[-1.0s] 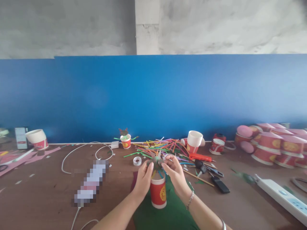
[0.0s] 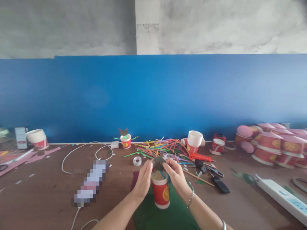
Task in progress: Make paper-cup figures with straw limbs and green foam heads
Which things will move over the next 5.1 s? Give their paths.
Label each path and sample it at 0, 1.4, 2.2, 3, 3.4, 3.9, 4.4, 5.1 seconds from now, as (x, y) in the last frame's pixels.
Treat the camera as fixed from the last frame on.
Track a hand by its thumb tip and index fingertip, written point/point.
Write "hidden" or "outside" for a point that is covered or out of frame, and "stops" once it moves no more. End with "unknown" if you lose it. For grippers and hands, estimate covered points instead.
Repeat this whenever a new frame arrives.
red paper-cup figure with yellow and blue straw arms and green foam head: (161, 189) (159, 190) (158, 170) (158, 171) (161, 171) (160, 167) (156, 164) (153, 162)
left hand: (153, 165)/(154, 161) (155, 162)/(150, 157) (162, 167)/(153, 151) (151, 157)/(153, 156) (161, 164)/(154, 157) (165, 168)/(155, 156) unknown
right hand: (163, 162)/(165, 169) (160, 164)/(162, 171) (165, 152)/(164, 157) (161, 158)/(159, 161) (165, 154)/(164, 155) (166, 154)/(164, 155) (161, 157)/(162, 164) (160, 157)/(161, 163)

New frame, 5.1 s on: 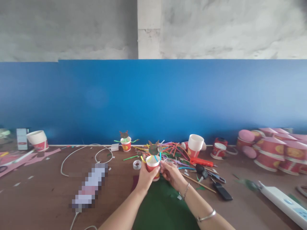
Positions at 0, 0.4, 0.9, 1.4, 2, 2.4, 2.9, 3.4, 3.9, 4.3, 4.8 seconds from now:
red paper-cup figure with yellow and blue straw arms and green foam head: (153, 165) (153, 166) (154, 165) (153, 166) (153, 173) (153, 176) (154, 175) (154, 170) (153, 163) (153, 163) (155, 166)
left hand: (157, 166)/(147, 155) (158, 167)/(147, 154) (159, 167)/(149, 153) (159, 167)/(149, 154) (154, 162)/(153, 158) (161, 167)/(158, 165) (159, 162)/(158, 161) (156, 164)/(148, 151) (157, 165)/(151, 152) (157, 165)/(154, 155) (158, 167)/(156, 159)
right hand: (161, 161)/(161, 168) (160, 162)/(162, 167) (160, 163)/(164, 169) (159, 163)/(163, 164) (157, 170)/(160, 173) (158, 175)/(159, 174) (159, 175)/(159, 175) (157, 169)/(157, 161) (162, 160)/(162, 165) (162, 159)/(163, 163) (164, 161)/(164, 165)

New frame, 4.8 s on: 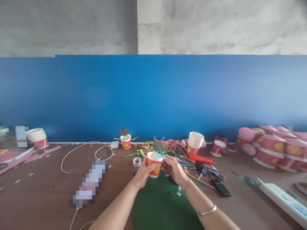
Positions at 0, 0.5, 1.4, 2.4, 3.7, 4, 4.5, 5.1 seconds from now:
red paper-cup figure with yellow and blue straw arms and green foam head: (154, 163) (153, 160) (151, 159) (152, 159) (152, 158) (149, 157) (148, 157) (154, 160)
left hand: (158, 164)/(156, 156) (158, 161)/(151, 156) (155, 162)/(152, 157) (157, 164)/(151, 153) (156, 162)/(150, 155) (154, 160)/(148, 154) (154, 160)/(147, 153) (160, 165)/(154, 157)
right hand: (163, 158)/(164, 163) (160, 159)/(160, 160) (160, 158)/(160, 162) (160, 159)/(158, 161) (159, 161)/(160, 166) (158, 162)/(156, 160) (158, 161)/(157, 164) (161, 160)/(163, 165)

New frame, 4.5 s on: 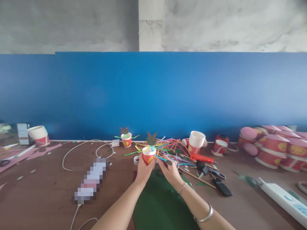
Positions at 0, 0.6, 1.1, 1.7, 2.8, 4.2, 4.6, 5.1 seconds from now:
red paper-cup figure with yellow and blue straw arms and green foam head: (149, 155) (155, 159) (156, 159) (160, 164) (155, 156) (144, 158) (145, 159) (147, 161)
left hand: (155, 159)/(148, 152) (161, 164)/(155, 156) (160, 166)/(155, 156) (163, 172)/(161, 161) (163, 164)/(155, 154) (139, 150)/(141, 147) (140, 150)/(143, 148) (141, 150)/(144, 148)
right hand: (159, 160)/(158, 163) (162, 159)/(163, 164) (165, 154)/(165, 159) (163, 154)/(166, 162) (151, 163)/(153, 157) (145, 145)/(143, 147) (147, 144)/(144, 148) (147, 146)/(144, 148)

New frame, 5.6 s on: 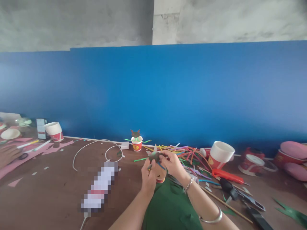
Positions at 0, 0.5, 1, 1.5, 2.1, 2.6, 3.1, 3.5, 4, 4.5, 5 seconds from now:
red paper-cup figure with yellow and blue straw arms and green foam head: (160, 172) (154, 168) (154, 164) (152, 161) (153, 162) (158, 167) (160, 170) stops
left hand: (155, 160)/(157, 157) (146, 157)/(148, 154) (146, 156)/(146, 153) (154, 165)/(153, 158) (159, 173)/(154, 158) (154, 162)/(155, 156) (157, 161)/(156, 163) (156, 161)/(156, 163) (158, 166)/(160, 167) (157, 167)/(159, 164) (157, 166)/(158, 164)
right hand: (160, 155)/(157, 156) (154, 159)/(152, 151) (153, 173)/(153, 154) (161, 163)/(156, 146) (160, 161)/(156, 147) (160, 159)/(155, 158) (161, 162)/(156, 164) (161, 161)/(155, 162) (159, 161)/(155, 161) stops

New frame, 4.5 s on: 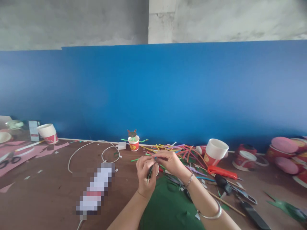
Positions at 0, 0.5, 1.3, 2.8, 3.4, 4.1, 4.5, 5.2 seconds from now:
red paper-cup figure with yellow and blue straw arms and green foam head: (157, 168) (157, 168) (157, 168) (155, 163) (146, 150) (144, 149) stops
left hand: (154, 166)/(156, 163) (154, 165)/(155, 163) (154, 166)/(155, 164) (149, 157)/(148, 154) (139, 156)/(135, 151) (138, 157)/(133, 152) (138, 158)/(133, 153) (158, 173)/(164, 172)
right hand: (155, 159)/(151, 158) (155, 159)/(152, 160) (159, 159)/(151, 161) (158, 153)/(152, 151) unknown

